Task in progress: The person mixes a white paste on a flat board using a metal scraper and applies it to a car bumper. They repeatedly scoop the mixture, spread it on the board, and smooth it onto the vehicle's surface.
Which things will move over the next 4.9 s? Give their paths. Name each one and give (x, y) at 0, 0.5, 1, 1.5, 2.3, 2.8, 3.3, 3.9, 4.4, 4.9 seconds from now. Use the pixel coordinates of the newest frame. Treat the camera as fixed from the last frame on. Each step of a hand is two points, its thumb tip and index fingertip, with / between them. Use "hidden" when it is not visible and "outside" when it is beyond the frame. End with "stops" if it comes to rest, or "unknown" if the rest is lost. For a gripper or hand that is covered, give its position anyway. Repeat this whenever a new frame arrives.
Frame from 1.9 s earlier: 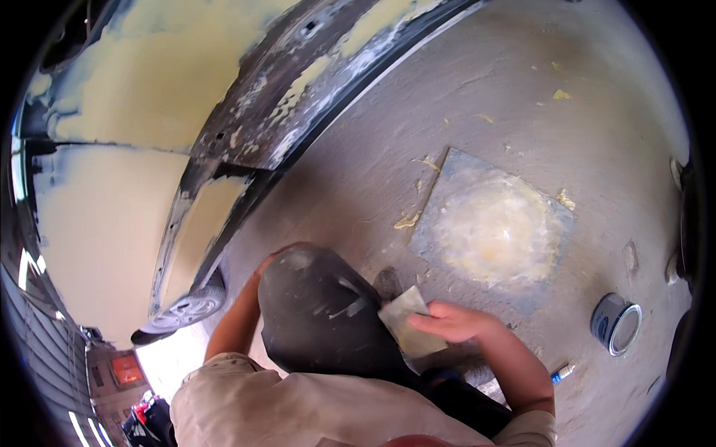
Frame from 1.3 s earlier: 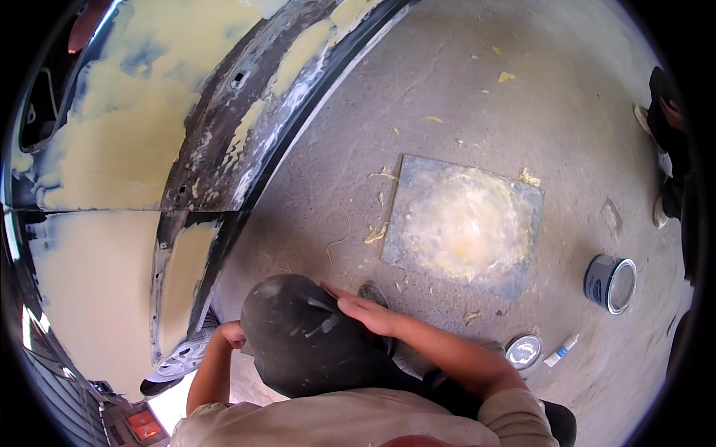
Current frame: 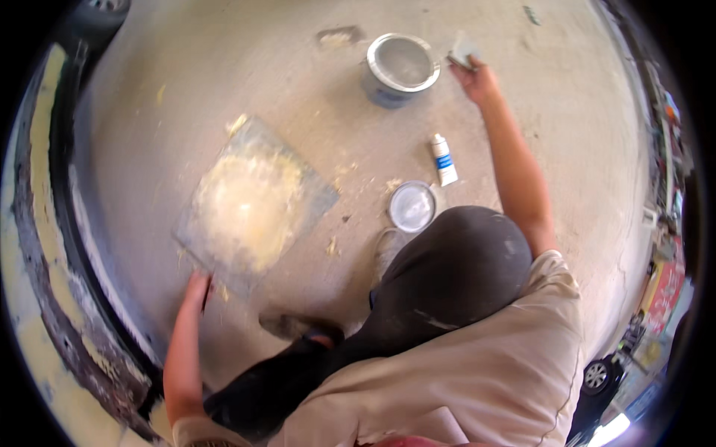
wide metal scraper: (462, 51) (450, 43) (441, 44) (443, 55) (445, 60) (350, 157) (410, 214) (409, 215) (408, 215) (449, 126)
dark metal scraper: (206, 293) (215, 279) (220, 282) (249, 241) (385, 240) (350, 291) hidden hidden hidden (348, 266)
square mixing board: (254, 206) (249, 204) (258, 197) (300, 156) (291, 155) stops
left hand: (208, 272)/(209, 277) (211, 265)/(216, 271) (215, 262)/(219, 266) (244, 218)/(245, 226) (373, 212)/(398, 217) (361, 277)/(353, 285) (325, 224)/(352, 243) (363, 238)/(376, 248) (383, 263)/(370, 259) (345, 247)/(332, 251)
right hand: (468, 55)/(459, 55) (456, 50)/(442, 45) (446, 52)/(434, 51) (450, 65)/(437, 61) (449, 70)/(435, 46) (376, 129)/(322, 152) (439, 199)/(404, 208) (490, 219)/(477, 213) (415, 200)/(395, 208) (464, 106)/(442, 112)

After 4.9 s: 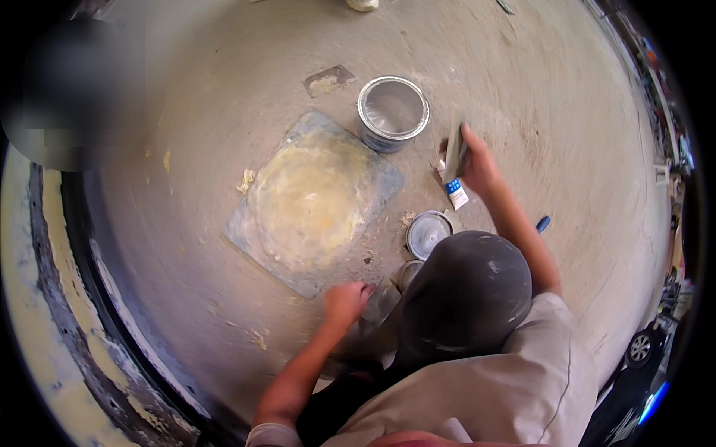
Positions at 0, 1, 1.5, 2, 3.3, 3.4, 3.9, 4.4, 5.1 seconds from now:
wide metal scraper: (453, 152) (460, 142) (345, 187) (348, 217) (360, 230) (359, 232) (369, 227) (363, 224) (358, 226)
blue and silver filler can: (392, 114) (389, 130) (261, 214) (306, 271) (228, 278) (227, 272) (243, 247) (230, 245) (157, 266)
left hand: (373, 287)/(362, 291) (321, 119)/(330, 109) (187, 234)/(209, 202) (246, 275)/(252, 271) (207, 310)/(189, 300) (207, 304)/(187, 295) (217, 270)/(202, 258) (204, 269)/(183, 251) (130, 333)/(88, 304)
right hand: (464, 129)/(444, 140) (466, 122)/(458, 148) (342, 150)/(293, 156) (344, 191)/(348, 231) (359, 212)/(349, 219) (360, 215)/(350, 217) (368, 210)/(359, 209) (370, 228)/(355, 208) (366, 229)/(353, 213)

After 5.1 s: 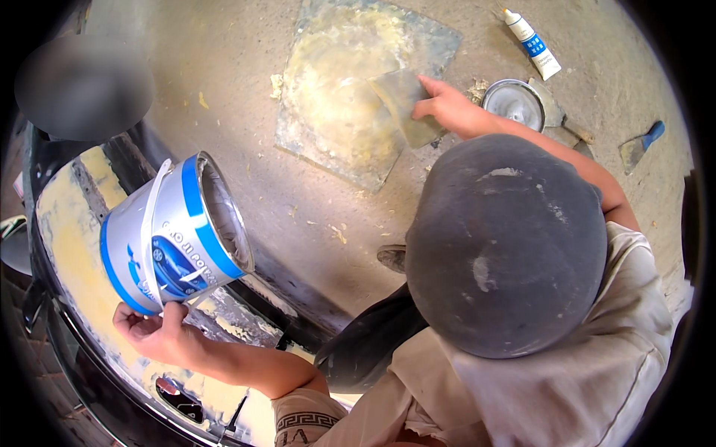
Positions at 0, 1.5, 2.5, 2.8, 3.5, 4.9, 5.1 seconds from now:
wide metal scraper: (407, 107) (290, 150) (279, 144) (293, 143) (310, 160) (375, 73) (398, 62)
blue and silver filler can: (177, 235) (262, 175) (262, 166) (269, 166) (268, 160) (233, 165) (234, 159)
left hand: (165, 302)/(132, 297) (231, 223)/(215, 199) (231, 213)/(211, 189) (232, 206)/(213, 182) (234, 202)/(212, 178) (214, 210)/(193, 198) (215, 206)/(195, 194)
right hand: (415, 111)/(399, 91) (301, 141)/(295, 136) (307, 151)/(307, 146) (315, 149)/(311, 142) (304, 152)/(301, 150) (422, 72)/(394, 67) (446, 69)/(423, 59)

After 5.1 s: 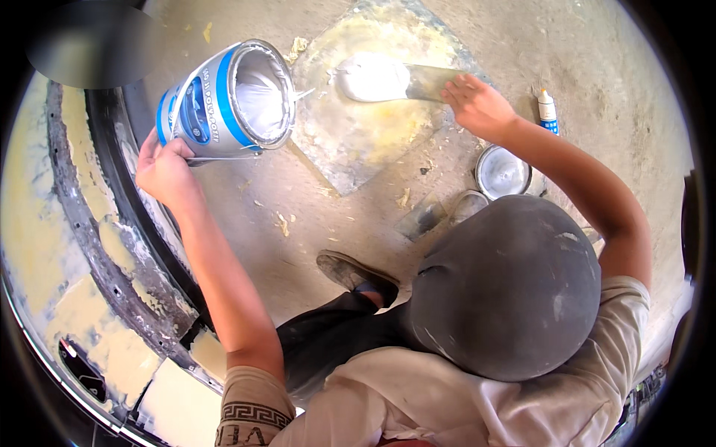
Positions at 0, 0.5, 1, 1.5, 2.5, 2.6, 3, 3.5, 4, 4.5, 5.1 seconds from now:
wide metal scraper: (426, 84) (314, 71) hidden hidden hidden (299, 122) (307, 131) (345, 91) (393, 70) (434, 65) (250, 101)
blue and silver filler can: (225, 102) (228, 109) (234, 110) (251, 119) (257, 120) (258, 121) (252, 117) (218, 121) (222, 124) stops
left hand: (182, 147)/(163, 125) (180, 156)/(165, 130) (187, 156)/(163, 124) (200, 149)/(181, 113) (207, 150)/(187, 112) (208, 151)/(188, 113) (204, 152)/(183, 118) (185, 168)/(159, 146) (182, 174)/(159, 150) (184, 173)/(161, 149) (185, 170)/(158, 140)
right hand: (466, 110)/(450, 93) (403, 78)/(362, 54) (314, 103)/(281, 76) (312, 120)/(294, 115) (310, 121)/(293, 117) (311, 126)/(292, 121) (313, 129)/(299, 112) (368, 81)/(345, 66) (437, 82)/(412, 73) (479, 81)/(455, 67) (306, 109)/(267, 96)

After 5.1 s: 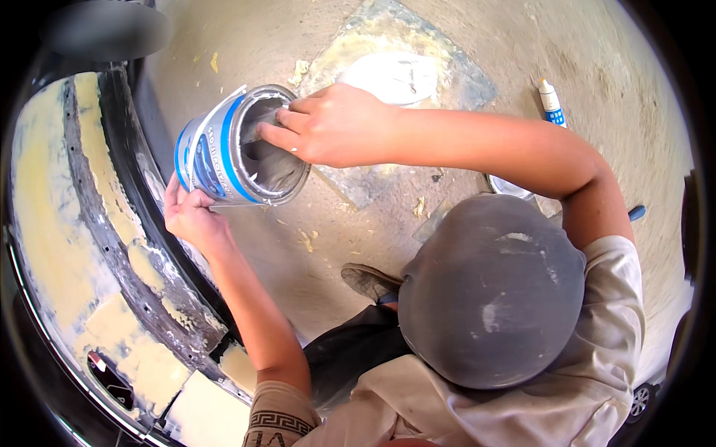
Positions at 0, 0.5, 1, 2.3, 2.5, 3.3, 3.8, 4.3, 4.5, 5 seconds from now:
wide metal scraper: (256, 130) hidden hidden (307, 150) (308, 141) (338, 87) (364, 103) (374, 110) stops
blue and silver filler can: (241, 148) (260, 140) (273, 147) (282, 139) (280, 140) (217, 160) (219, 140) (241, 56) (263, 25) (271, 10)
left hand: (205, 195)/(178, 169) (207, 189)/(182, 156) (213, 184)/(195, 151) (225, 176)/(198, 145) (223, 176)/(197, 141) (202, 202)/(189, 190) (213, 181)/(211, 185) (228, 86)/(230, 83) (242, 47)/(245, 46) (253, 43)/(259, 39)
right hand: (309, 132)/(272, 123) (300, 148)/(296, 146) (299, 165)/(288, 165) (307, 156)/(294, 144) (311, 147)/(300, 133) (386, 82)/(355, 82) (404, 126)/(378, 116) (456, 79)/(428, 69) (487, 47)/(438, 47) (443, 71)/(423, 46)

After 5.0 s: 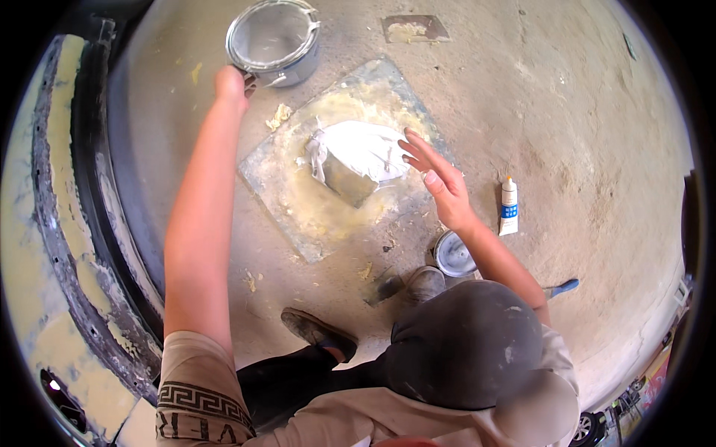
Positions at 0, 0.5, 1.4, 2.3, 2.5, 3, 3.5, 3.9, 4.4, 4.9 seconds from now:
dark metal scraper: (383, 287) (383, 287) (383, 287) (383, 287) (383, 287) (383, 287) (384, 284) (387, 283) (400, 304) (366, 342)
blue and silver filler can: (275, 44) (274, 62) stops
left hand: (242, 69)/(249, 65) (239, 163)/(240, 155) (296, 239)/(296, 230) (271, 250)/(275, 244) (270, 247)/(275, 240) (278, 247)/(284, 241) (379, 305)/(364, 294) (380, 302)/(365, 288) (399, 328)/(402, 306) (357, 354)/(379, 318)
right hand: (428, 174)/(414, 137) (378, 116)/(372, 77) (334, 216)/(334, 169) (322, 271)/(292, 244) (336, 277)/(302, 253) (328, 265)/(317, 250) (398, 220)/(370, 209) (407, 220)/(379, 213) (398, 231)/(373, 220) (403, 223)/(383, 211)

